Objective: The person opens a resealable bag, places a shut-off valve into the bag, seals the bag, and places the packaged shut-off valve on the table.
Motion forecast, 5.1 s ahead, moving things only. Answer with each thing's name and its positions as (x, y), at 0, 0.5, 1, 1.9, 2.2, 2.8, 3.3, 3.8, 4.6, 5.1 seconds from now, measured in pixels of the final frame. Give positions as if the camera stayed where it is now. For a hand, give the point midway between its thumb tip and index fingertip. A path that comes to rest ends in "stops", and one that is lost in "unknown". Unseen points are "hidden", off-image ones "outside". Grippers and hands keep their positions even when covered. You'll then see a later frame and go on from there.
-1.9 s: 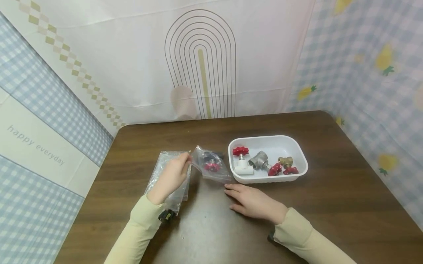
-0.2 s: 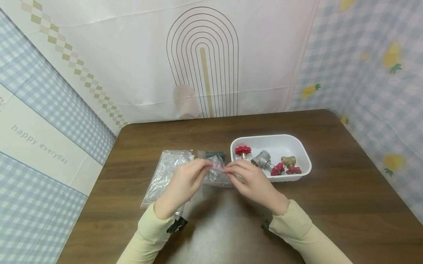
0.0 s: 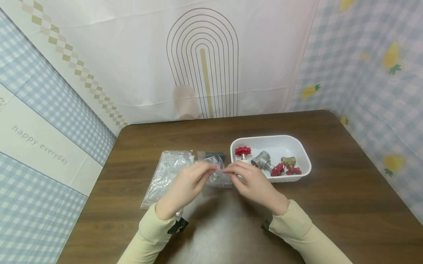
clear resealable plastic bag: (215, 172) (213, 170) (212, 169) (212, 171) (210, 172) (208, 171) (206, 169) (207, 167) (212, 173) (215, 173)
left hand: (217, 170) (220, 171) (222, 168) (228, 170) (231, 174) (231, 176) (232, 183) (233, 183) (229, 177) (225, 173)
right hand: (227, 174) (223, 176) (221, 164) (218, 180) (219, 184) (219, 181) (222, 189) (224, 186) (220, 181) (246, 161)

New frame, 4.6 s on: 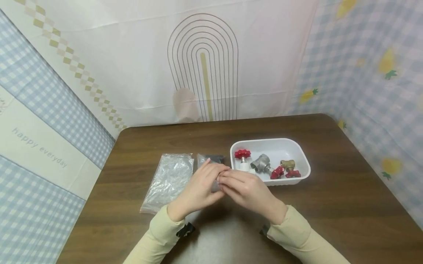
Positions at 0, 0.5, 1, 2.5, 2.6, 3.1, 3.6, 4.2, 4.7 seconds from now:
brass shut-off valve with red handwheel: (290, 168) (290, 168) (290, 168) (286, 166) (285, 166) (285, 159) (285, 152) (275, 154) (245, 165)
left hand: (229, 180) (225, 176) (218, 172) (222, 174) stops
right hand: (221, 184) (247, 164) (290, 157) (292, 174) (292, 174) (287, 168) (289, 163) (280, 166) (255, 178)

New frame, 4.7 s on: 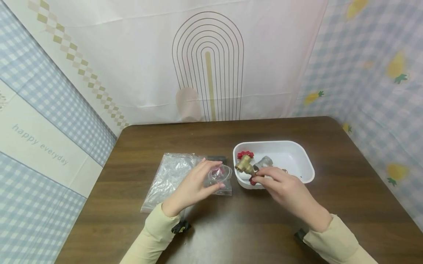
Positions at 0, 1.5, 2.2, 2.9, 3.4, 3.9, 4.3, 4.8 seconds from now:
brass shut-off valve with red handwheel: (249, 169) (230, 187) (229, 186) (227, 184) (227, 183) (229, 179) stops
left hand: (224, 175) (232, 185) (233, 185) (235, 185) (234, 183) (226, 179) (219, 180) (220, 181)
right hand: (258, 182) (240, 191) (233, 185) (229, 184) stops

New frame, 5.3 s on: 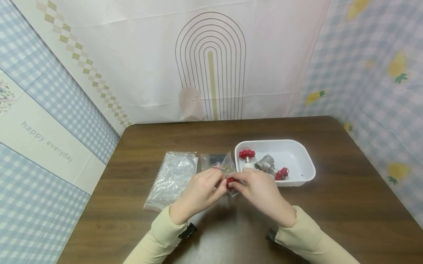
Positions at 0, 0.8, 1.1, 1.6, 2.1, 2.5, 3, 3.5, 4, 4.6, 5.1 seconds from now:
clear resealable plastic bag: (227, 175) (224, 184) (223, 185) (224, 186) (227, 188) (230, 188) (229, 189) (225, 190) (225, 190) (228, 180) (227, 180)
brass shut-off valve with red handwheel: (230, 181) (224, 189) (223, 188) (225, 190) (230, 191) (231, 194) (229, 193) (227, 194) (226, 193) (231, 183) (230, 183)
left hand: (225, 182) (219, 181) (214, 178) (216, 179) (224, 191) (223, 185) (222, 184) (221, 180) (216, 180) (221, 170) (217, 169)
right hand: (231, 182) (225, 185) (227, 178) (228, 177) (232, 177) (238, 175) (238, 177) (228, 187) (234, 185) (237, 172) (230, 170)

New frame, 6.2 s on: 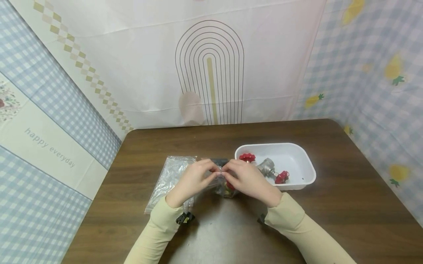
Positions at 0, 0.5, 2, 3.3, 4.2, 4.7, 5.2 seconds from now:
left hand: (221, 173) (221, 173) (217, 173) (217, 176) (213, 177) (214, 176) (236, 177)
right hand: (223, 174) (223, 174) (220, 174) (228, 176) (242, 177) (245, 179) (241, 178)

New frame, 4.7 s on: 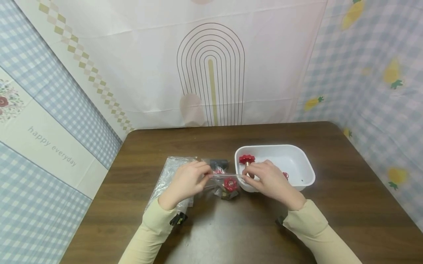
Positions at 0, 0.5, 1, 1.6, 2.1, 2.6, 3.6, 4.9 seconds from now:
clear resealable plastic bag: (227, 186) (227, 188) (225, 189) (224, 189) (226, 193) (239, 201) (238, 209) (214, 184)
brass shut-off valve with red handwheel: (229, 188) (229, 190) (226, 191) (226, 191) (228, 195) (236, 201) (238, 207) (212, 185)
left hand: (213, 176) (236, 177) (231, 180) (214, 181) (216, 187) (241, 209) (233, 206) (210, 186)
right hand: (245, 179) (240, 179) (238, 182) (241, 182) (245, 188) (259, 197) (249, 216) (226, 194)

